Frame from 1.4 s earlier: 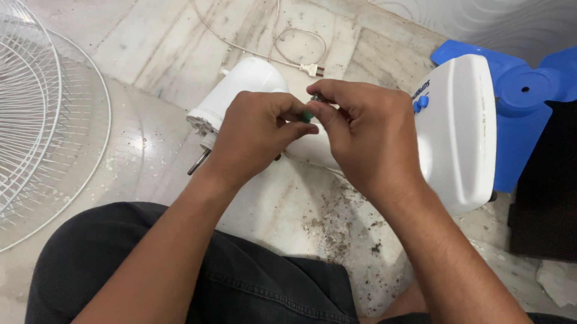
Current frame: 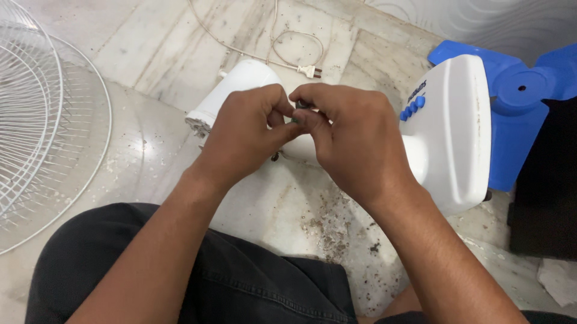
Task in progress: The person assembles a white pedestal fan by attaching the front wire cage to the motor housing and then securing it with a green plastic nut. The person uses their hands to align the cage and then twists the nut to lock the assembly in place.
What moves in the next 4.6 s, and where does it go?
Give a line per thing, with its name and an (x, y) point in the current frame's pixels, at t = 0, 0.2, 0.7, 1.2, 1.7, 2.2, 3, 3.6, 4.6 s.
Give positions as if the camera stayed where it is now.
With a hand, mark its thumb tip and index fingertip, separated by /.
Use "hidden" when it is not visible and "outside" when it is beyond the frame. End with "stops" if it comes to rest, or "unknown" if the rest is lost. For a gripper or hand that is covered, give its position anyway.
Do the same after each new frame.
small green plastic piece with metal end: (298, 112) (301, 112) (311, 110) (308, 113) stops
left hand: (302, 129)/(281, 125) (315, 124)/(298, 113) (310, 127)/(318, 118) (313, 131)/(310, 114) (304, 128)/(310, 113) (303, 126)/(300, 120) (302, 129)/(307, 119) (312, 127)/(301, 122) (301, 131)/(304, 119)
right hand: (303, 112)/(297, 98) (302, 115)/(297, 98) (297, 112)/(308, 103) (298, 119)/(285, 103) (308, 107)/(314, 94) (309, 112)/(303, 95) (303, 110)/(296, 94) (301, 117)/(304, 107) (304, 115)/(307, 107)

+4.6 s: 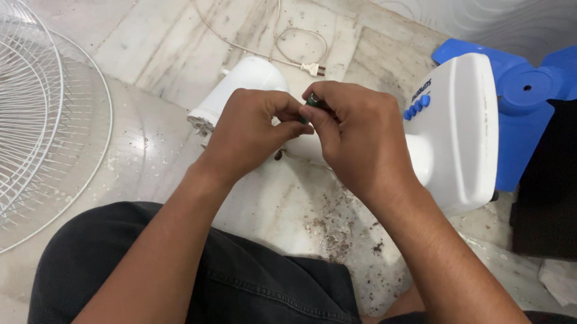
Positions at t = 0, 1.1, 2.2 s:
right hand: (308, 109)/(310, 101) (302, 110)/(298, 95) (310, 106)/(304, 92)

